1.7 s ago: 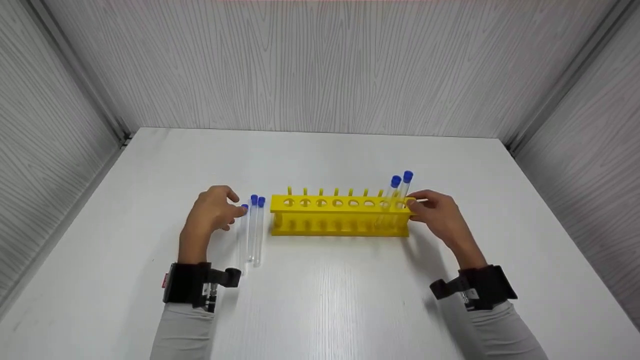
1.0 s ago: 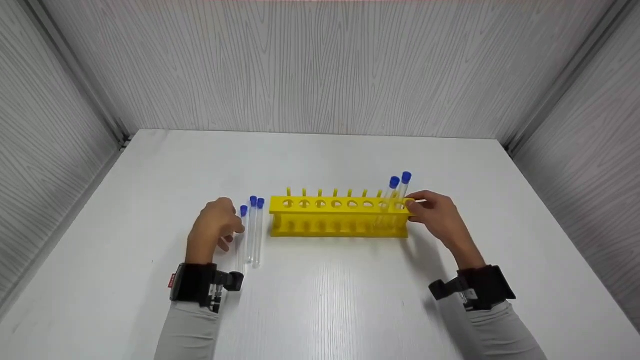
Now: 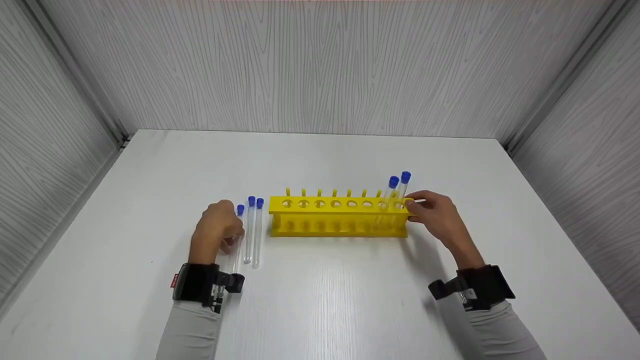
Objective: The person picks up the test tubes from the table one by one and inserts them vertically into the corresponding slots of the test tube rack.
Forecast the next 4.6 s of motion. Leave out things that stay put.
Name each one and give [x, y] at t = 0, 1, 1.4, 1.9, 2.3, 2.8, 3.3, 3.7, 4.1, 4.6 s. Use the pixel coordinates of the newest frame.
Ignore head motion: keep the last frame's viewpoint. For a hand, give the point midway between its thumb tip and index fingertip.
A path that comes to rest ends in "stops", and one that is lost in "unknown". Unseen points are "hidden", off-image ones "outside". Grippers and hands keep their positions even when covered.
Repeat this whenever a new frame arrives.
clear test tube with blue cap: [237, 239] [236, 238] [235, 231] [248, 219] [262, 213] [285, 212] [295, 211] [298, 206] [297, 199] [296, 189]
left hand: [233, 222] [231, 222] [232, 214] [247, 204] [261, 195] [284, 195] [291, 203] [290, 200] [290, 194] [288, 184]

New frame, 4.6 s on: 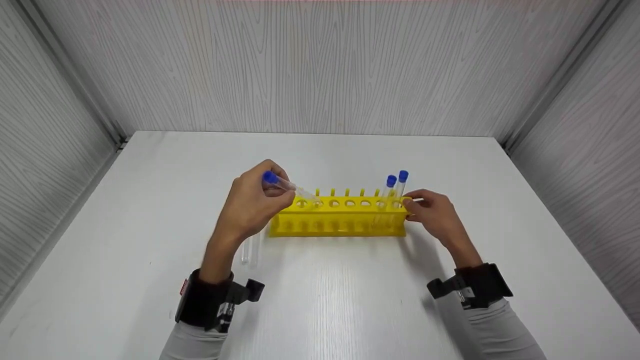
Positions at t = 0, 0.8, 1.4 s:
clear test tube with blue cap: [294, 189] [302, 180] [308, 185]
left hand: [286, 185] [298, 173] [304, 174]

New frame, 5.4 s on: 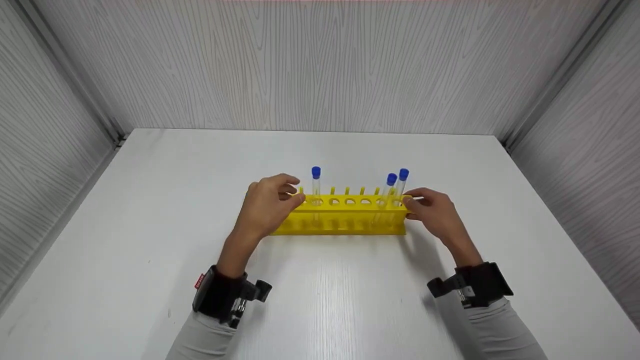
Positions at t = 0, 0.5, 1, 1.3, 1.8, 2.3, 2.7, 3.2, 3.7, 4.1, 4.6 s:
left hand: [299, 185] [270, 182] [251, 196] [246, 203] [247, 209] [242, 209] stops

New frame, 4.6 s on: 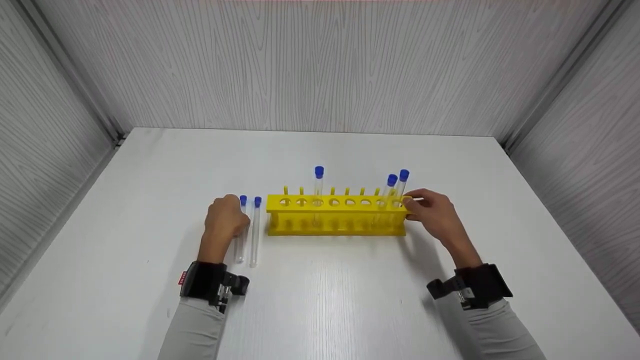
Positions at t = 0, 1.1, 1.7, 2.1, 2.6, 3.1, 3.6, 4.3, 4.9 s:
clear test tube with blue cap: [241, 229] [242, 229] [249, 218] [254, 217] [263, 214] [271, 213] [278, 201] [280, 191] [278, 181]
left hand: [237, 210] [238, 210] [249, 200] [257, 200] [266, 198] [272, 197] [274, 191] [272, 183] [271, 174]

